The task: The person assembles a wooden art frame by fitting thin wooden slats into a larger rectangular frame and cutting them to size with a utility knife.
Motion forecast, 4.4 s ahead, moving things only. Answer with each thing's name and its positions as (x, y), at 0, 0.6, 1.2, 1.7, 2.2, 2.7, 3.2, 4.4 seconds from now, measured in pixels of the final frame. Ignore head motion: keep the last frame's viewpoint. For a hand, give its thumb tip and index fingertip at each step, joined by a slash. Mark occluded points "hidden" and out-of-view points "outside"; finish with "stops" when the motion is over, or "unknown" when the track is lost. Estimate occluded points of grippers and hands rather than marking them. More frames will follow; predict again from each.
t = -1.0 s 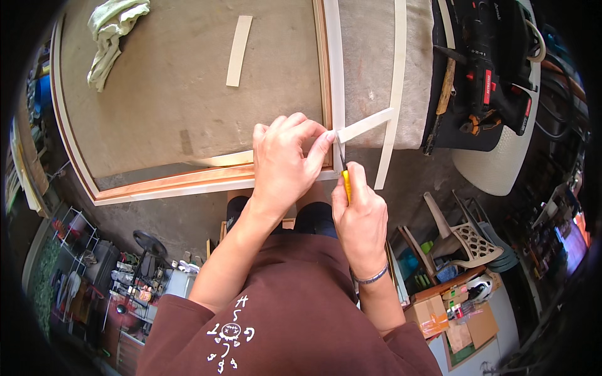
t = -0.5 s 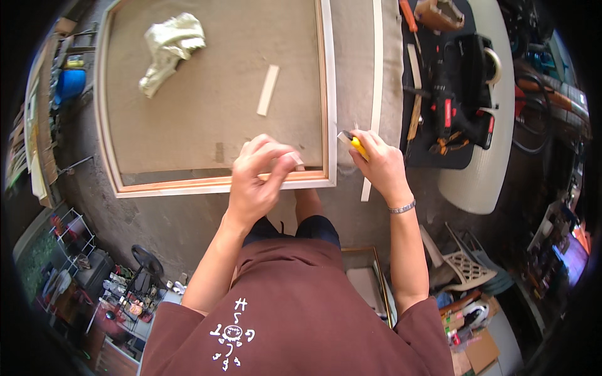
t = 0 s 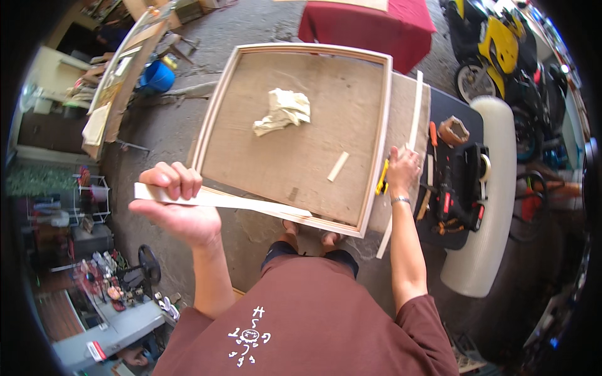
long pale wooden slat: (226, 200) (205, 190) (268, 196) (272, 201) (257, 204) (255, 202) (260, 204) (289, 189)
short wooden slat offcut: (388, 182) (400, 152) stops
left hand: (127, 211)/(168, 182) (86, 161)/(95, 146) (222, 182)/(222, 180) (228, 188)/(232, 185) (234, 198)/(234, 195) (235, 198)/(234, 195) (230, 200)/(235, 196) (243, 184)/(247, 168)
right hand: (391, 147)/(407, 146) (274, 207)/(274, 202) (302, 210)/(307, 205) (310, 218)/(312, 209) (321, 221)/(322, 217) (321, 220)/(322, 216) (315, 223)/(315, 216) (341, 208)/(347, 202)

